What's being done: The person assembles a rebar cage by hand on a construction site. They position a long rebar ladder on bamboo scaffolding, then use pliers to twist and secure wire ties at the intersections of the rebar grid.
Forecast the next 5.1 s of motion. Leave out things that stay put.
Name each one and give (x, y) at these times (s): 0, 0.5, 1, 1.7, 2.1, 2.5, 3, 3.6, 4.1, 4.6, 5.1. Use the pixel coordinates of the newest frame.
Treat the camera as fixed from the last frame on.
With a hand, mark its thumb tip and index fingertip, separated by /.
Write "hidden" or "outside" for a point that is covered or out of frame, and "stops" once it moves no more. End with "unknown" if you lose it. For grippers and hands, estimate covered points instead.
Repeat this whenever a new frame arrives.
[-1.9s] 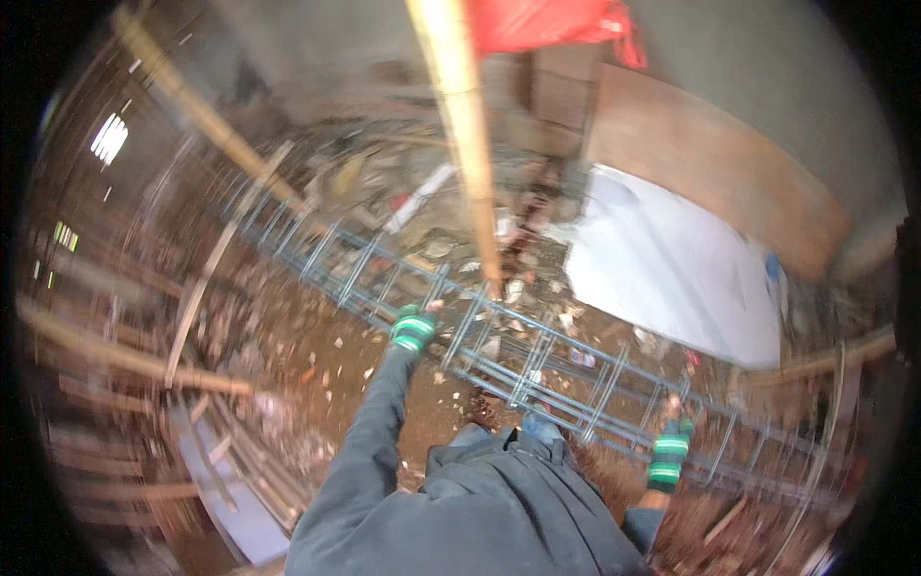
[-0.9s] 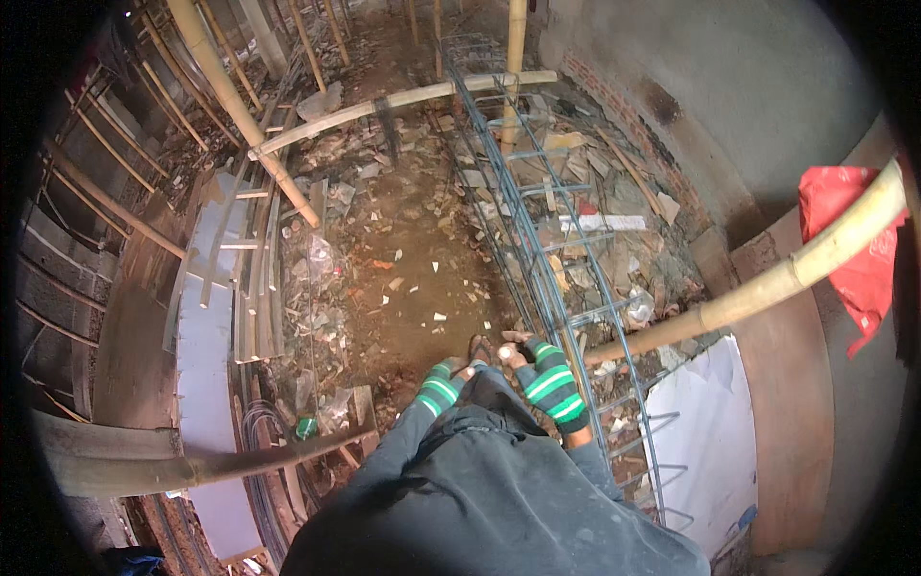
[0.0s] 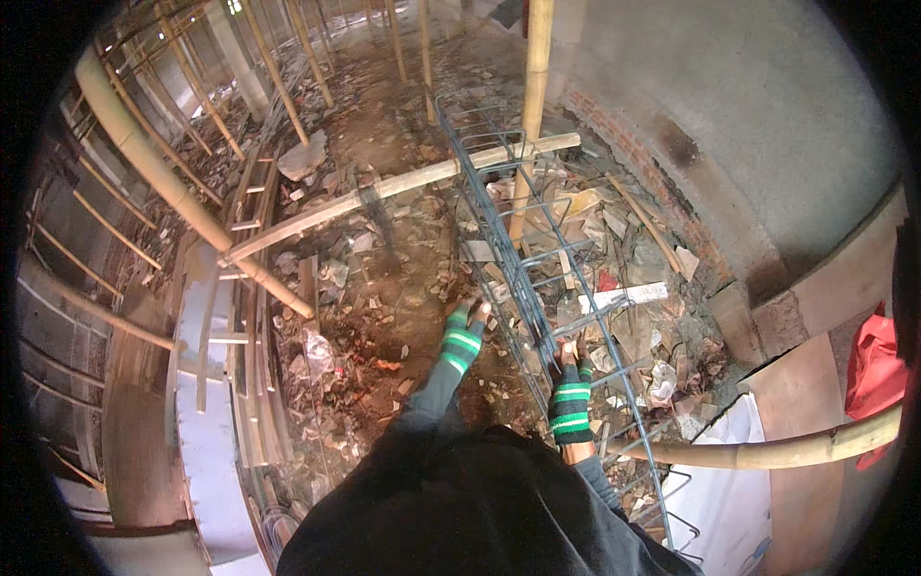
long steel rebar cage: (607, 410) (564, 357) (567, 334) (577, 461) (645, 477) stops
left hand: (485, 305)/(486, 299) (532, 214)/(524, 216) (529, 231)/(518, 241) (469, 214)/(457, 215) (632, 372)/(643, 350) outside outside outside outside outside outside
right hand: (568, 347)/(576, 338) (600, 327)/(586, 326) (585, 340)/(574, 348) (530, 335)/(537, 348) (501, 510)/(514, 492) outside outside outside unknown

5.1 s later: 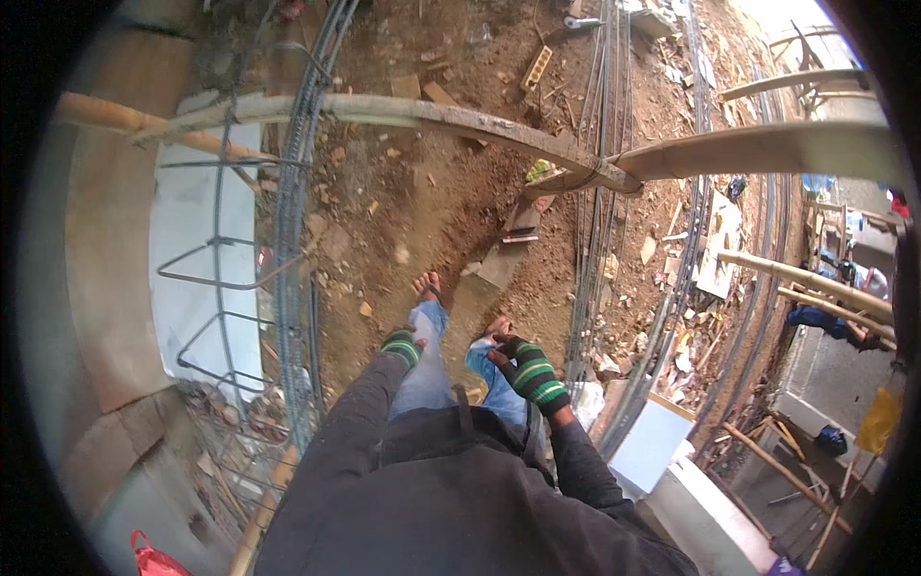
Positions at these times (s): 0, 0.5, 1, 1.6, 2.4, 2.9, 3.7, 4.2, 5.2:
black pliers with orange bands: (521, 230) (521, 230) (521, 230) (521, 230) (511, 238) (500, 259) (506, 262) (506, 262) (495, 280)
small pale wood block: (520, 239) (520, 239) (511, 243) (500, 248) (500, 244) (500, 244) (500, 244) (499, 241) (483, 273)
left hand: (424, 344)/(412, 329) (437, 346)/(417, 334) (432, 363)/(417, 359) (433, 358)/(419, 354) unknown
right hand: (493, 358)/(498, 342) (518, 278)/(522, 273) (520, 234)/(516, 232) (512, 255)/(513, 250) (520, 238)/(519, 229) (506, 269)/(510, 254) (532, 245)/(539, 239) (521, 247)/(523, 236) (495, 280)/(500, 277)

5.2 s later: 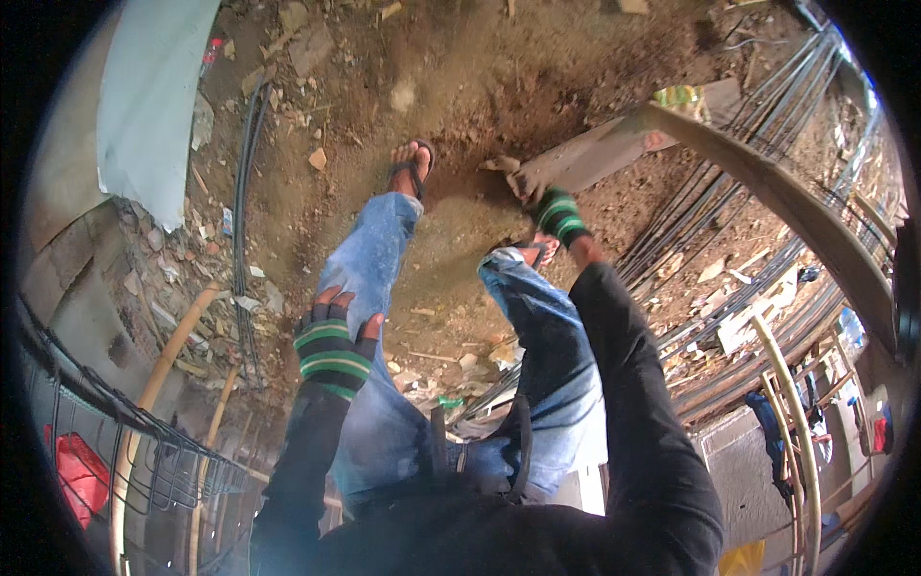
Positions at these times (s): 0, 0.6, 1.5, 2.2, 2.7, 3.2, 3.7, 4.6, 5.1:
black pliers with orange bands: (527, 199) (550, 439) (171, 503) hidden hidden hidden hidden hidden hidden
small pale wood block: (518, 187) outside hidden hidden hidden hidden hidden hidden hidden
left hand: (376, 321)/(350, 295) (524, 447)/(515, 361) (271, 556)/(148, 468) unknown
right hand: (527, 201)/(535, 199) (592, 535)/(585, 496) unknown

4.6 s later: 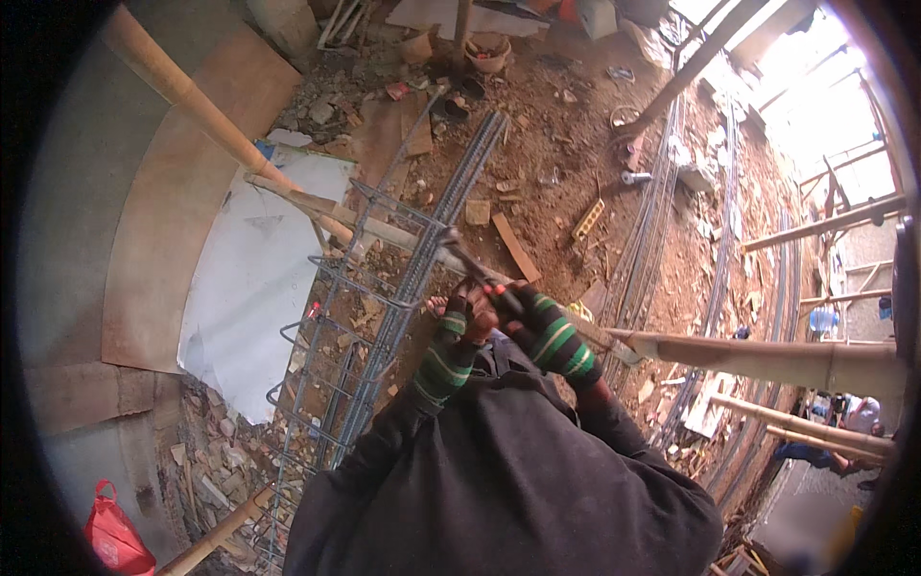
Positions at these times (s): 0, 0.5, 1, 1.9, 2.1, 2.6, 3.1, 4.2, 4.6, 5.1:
black pliers with orange bands: (479, 274) (517, 296) (511, 295) (472, 274) (461, 277) (477, 269) (473, 285) (465, 280) stops
left hand: (478, 312)/(473, 281) (425, 244)/(416, 217) (352, 251)/(316, 244) (377, 307)/(385, 300) (443, 316)/(437, 311) (477, 299)/(470, 296) (475, 318)/(467, 313) (486, 339)/(474, 352) (485, 361)/(467, 373) (481, 357)/(463, 365)
right hand: (509, 325)/(506, 294) (538, 318)/(547, 302) (525, 309)/(536, 298) (522, 282)/(524, 272) (515, 275)/(516, 263) (503, 269)/(503, 257) (524, 256)/(524, 257) (530, 258)/(539, 258) (516, 267)/(525, 261) (523, 264)/(530, 261)

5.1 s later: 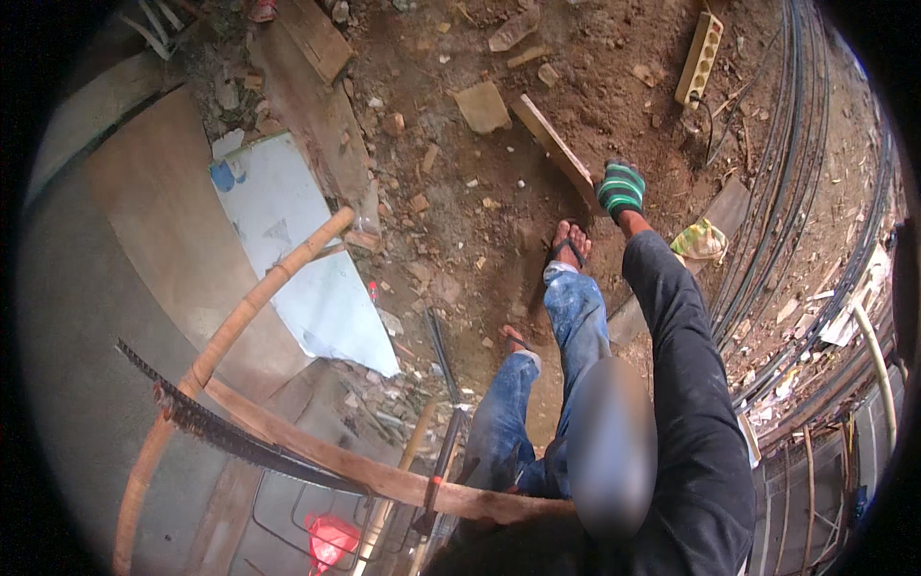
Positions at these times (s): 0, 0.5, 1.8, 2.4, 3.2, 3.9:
long steel rebar cage: (345, 511) (345, 511) (345, 511) (345, 511) (345, 511) (385, 552)
black pliers with orange bands: (437, 475) (437, 475) (461, 455) (472, 440) stops
flat brown wooden plank: (558, 151) (553, 137) (629, 298) (610, 316) hidden hidden
left hand: (509, 475)/(499, 462) (505, 483)/(496, 474) (444, 508)/(443, 501) (406, 441)/(386, 432) (460, 535)/(432, 518) (395, 469)/(395, 459)
right hand: (595, 182)/(608, 168) (584, 177)/(594, 161) (663, 317)/(662, 308) (627, 322)/(628, 303) (645, 322)/(645, 301) (631, 312)/(636, 297)

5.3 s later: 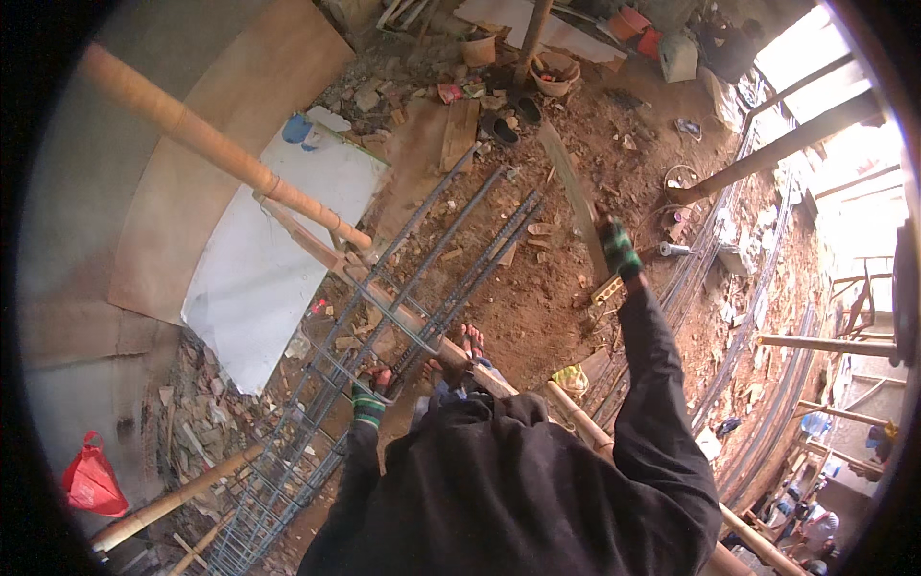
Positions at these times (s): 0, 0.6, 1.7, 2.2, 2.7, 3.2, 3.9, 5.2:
long steel rebar cage: (295, 454) (294, 452) (292, 455) (293, 458) (288, 458) (287, 459) (286, 457) (278, 466)
flat brown wooden plank: (576, 202) (513, 173) (515, 172) (519, 162) (521, 166) (528, 163) (535, 164) (587, 135)
left hand: (388, 372)/(384, 368) (391, 378)/(386, 382) (391, 379)/(387, 383) (393, 377)/(388, 380) (399, 375)/(393, 381) (405, 379)/(398, 383) (396, 389)/(394, 393) (377, 418)/(368, 414)
right hand: (596, 218)/(594, 215) (538, 178)/(540, 180) (549, 164)/(550, 182) (540, 171)/(544, 179) (543, 171)/(548, 179) (554, 166)/(554, 171) (561, 177)/(562, 167) (585, 175)/(579, 169)

